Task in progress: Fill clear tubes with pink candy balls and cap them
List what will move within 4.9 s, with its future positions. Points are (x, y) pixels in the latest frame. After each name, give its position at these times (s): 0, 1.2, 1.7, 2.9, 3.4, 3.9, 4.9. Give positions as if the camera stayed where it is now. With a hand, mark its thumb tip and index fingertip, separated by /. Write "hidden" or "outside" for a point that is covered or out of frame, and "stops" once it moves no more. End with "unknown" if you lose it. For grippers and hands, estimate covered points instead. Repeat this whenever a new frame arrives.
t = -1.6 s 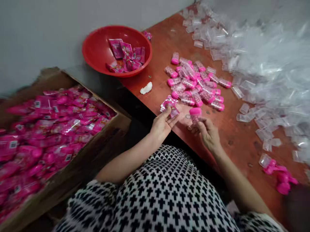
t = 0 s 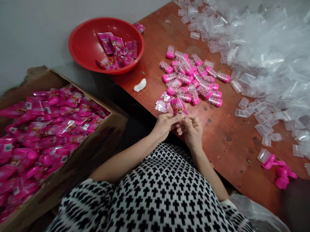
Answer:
pink-capped candy tube: hidden hidden hidden (191, 116) (191, 117) (191, 119) (183, 122)
pink printed wrapper sleeve: hidden (166, 102) (173, 110) (181, 108) (186, 117) (173, 108) (176, 107)
left hand: (186, 116)/(182, 121) (165, 102)/(167, 99) (172, 111)/(172, 111) (179, 107)/(177, 110) (185, 119)/(182, 123) (173, 109)/(171, 112) (175, 105)/(175, 107)
right hand: (185, 120)/(186, 119) (181, 113)/(182, 117) (173, 111)/(177, 105) (185, 118)/(188, 111) (199, 107)/(188, 113) (195, 107)/(191, 114) (182, 123)/(185, 117)

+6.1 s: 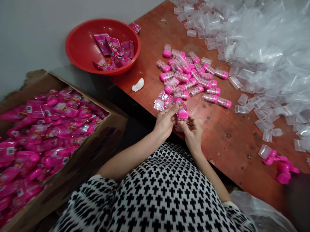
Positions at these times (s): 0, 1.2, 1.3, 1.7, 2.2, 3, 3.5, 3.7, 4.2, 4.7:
pink-capped candy tube: (182, 119) (183, 118) (183, 117) (182, 114) (151, 103) hidden hidden hidden hidden hidden
pink printed wrapper sleeve: (180, 108) (184, 104) (183, 103) (178, 101) (150, 102) hidden hidden hidden hidden hidden
pink-capped candy tube: (224, 102) (224, 102) (224, 102) (224, 102) (224, 102) (224, 102) (224, 102) (224, 102) (224, 102) (231, 107)
pink printed wrapper sleeve: hidden hidden hidden hidden hidden (165, 102) (164, 102) (171, 100) (178, 113) (176, 108)
left hand: (180, 104)/(179, 110) (187, 115)/(185, 119) (187, 115)/(185, 118) (185, 112)/(183, 114) (154, 110)/(160, 112) (163, 101)/(165, 98) (163, 101)/(165, 100) (168, 106)/(170, 102) (182, 114)/(177, 117) (177, 108)/(173, 110)
right hand: (181, 122)/(184, 115) (184, 120)/(190, 117) (184, 119)/(192, 117) (187, 120)/(188, 117) (178, 117)/(180, 116) (177, 113)/(177, 115) (175, 110)/(176, 112) (175, 104)/(179, 100) (187, 108)/(187, 103) (225, 106)/(229, 103)

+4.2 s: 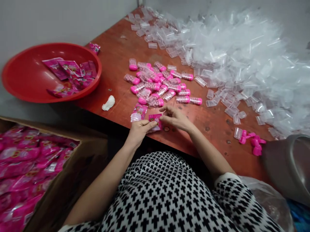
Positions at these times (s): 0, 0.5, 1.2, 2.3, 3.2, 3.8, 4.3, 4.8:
pink-capped candy tube: (196, 101) (203, 104) (175, 130) (163, 129) (155, 123) hidden hidden hidden
pink printed wrapper sleeve: (155, 122) (152, 118) (156, 118) (155, 110) (153, 117) hidden hidden hidden
pink printed wrapper sleeve: hidden hidden hidden hidden hidden (133, 115) (141, 114) (149, 122)
left hand: (159, 122)/(155, 126) (152, 118)/(150, 121) (154, 116)/(155, 117) (159, 117)/(159, 118) (159, 124)/(160, 127) (110, 121)/(107, 113) (140, 113)/(141, 110) (147, 122)/(147, 122)
right hand: (162, 115)/(162, 110) (198, 104)/(201, 100) (176, 131)/(176, 125) (163, 131)/(167, 124) (162, 130)/(164, 126) (155, 128)/(158, 129) (152, 122)/(155, 124) (149, 120)/(153, 113)

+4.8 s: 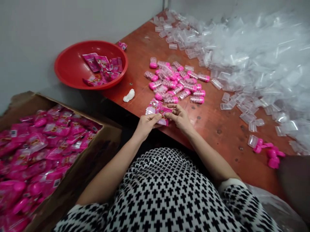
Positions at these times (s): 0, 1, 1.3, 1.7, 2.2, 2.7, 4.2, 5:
pink-capped candy tube: (197, 100) (196, 109) (184, 119) (168, 125) (168, 121) (168, 123) (168, 118) (154, 118)
pink printed wrapper sleeve: (164, 116) (161, 115) (157, 113) (160, 111) (160, 106) (162, 109) (166, 111) (149, 114)
left hand: (162, 115)/(162, 116) (161, 111)/(160, 113) (155, 109)/(156, 112) (161, 108)/(161, 114) (169, 113)/(167, 117) (169, 115)/(169, 122) (170, 115)/(170, 120) (154, 121)/(158, 127)
right hand: (165, 114)/(168, 108) (194, 112)/(199, 109) (184, 120)/(184, 121) (168, 128)/(168, 126) (170, 126)/(173, 121) (170, 126)/(172, 122) (170, 125)/(173, 124) (157, 125)/(164, 123)

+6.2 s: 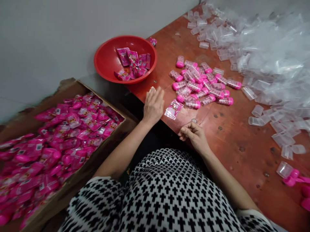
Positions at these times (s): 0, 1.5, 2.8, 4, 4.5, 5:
pink-capped candy tube: (192, 104) (192, 98) (184, 124) (184, 120) (182, 119) (163, 120)
pink printed wrapper sleeve: (174, 109) (170, 117) (179, 110) (181, 111) (180, 114) (161, 118)
crumpled white tissue: (153, 90) (157, 96) stops
left hand: (165, 101)/(165, 92) (172, 116)/(170, 119) (179, 110)/(178, 115) (189, 120)/(186, 126) (189, 125)/(186, 130) (164, 126)/(167, 129)
right hand: (181, 128)/(183, 131) (189, 99)/(198, 99) (185, 128)/(182, 133) (188, 126)/(183, 129) (187, 127)/(188, 129) (171, 133)/(175, 129)

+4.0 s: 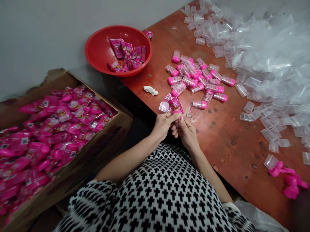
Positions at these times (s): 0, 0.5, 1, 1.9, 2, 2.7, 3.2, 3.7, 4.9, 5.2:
pink-capped candy tube: (178, 114) (175, 113) (155, 113) hidden hidden hidden hidden hidden hidden hidden
pink printed wrapper sleeve: (175, 105) (174, 108) (154, 111) hidden hidden hidden hidden hidden hidden hidden
pink-capped candy tube: (199, 104) (199, 104) (199, 104) (199, 104) (199, 104) (195, 110) (192, 115) (176, 119) (176, 113) (175, 112)
pink printed wrapper sleeve: hidden hidden (165, 105) (172, 101) (176, 101) (169, 116) (167, 109) (171, 105) (173, 101) (173, 107)
left hand: (182, 113)/(179, 120) (182, 118)/(179, 124) (156, 118)/(160, 122) (169, 105)/(170, 101) (172, 108)/(172, 100) (172, 112)/(170, 115) (165, 105)/(165, 106) (171, 103)/(171, 109) (179, 110)/(178, 114) (180, 116)/(179, 120)
right hand: (181, 120)/(176, 123) (181, 121)/(182, 123) (164, 125)/(168, 122) (177, 106)/(181, 104) (176, 104)/(181, 100) (193, 101)/(205, 100) (193, 116)/(195, 109) (175, 122)/(180, 115) (180, 119)/(181, 116) (180, 118)/(182, 117)

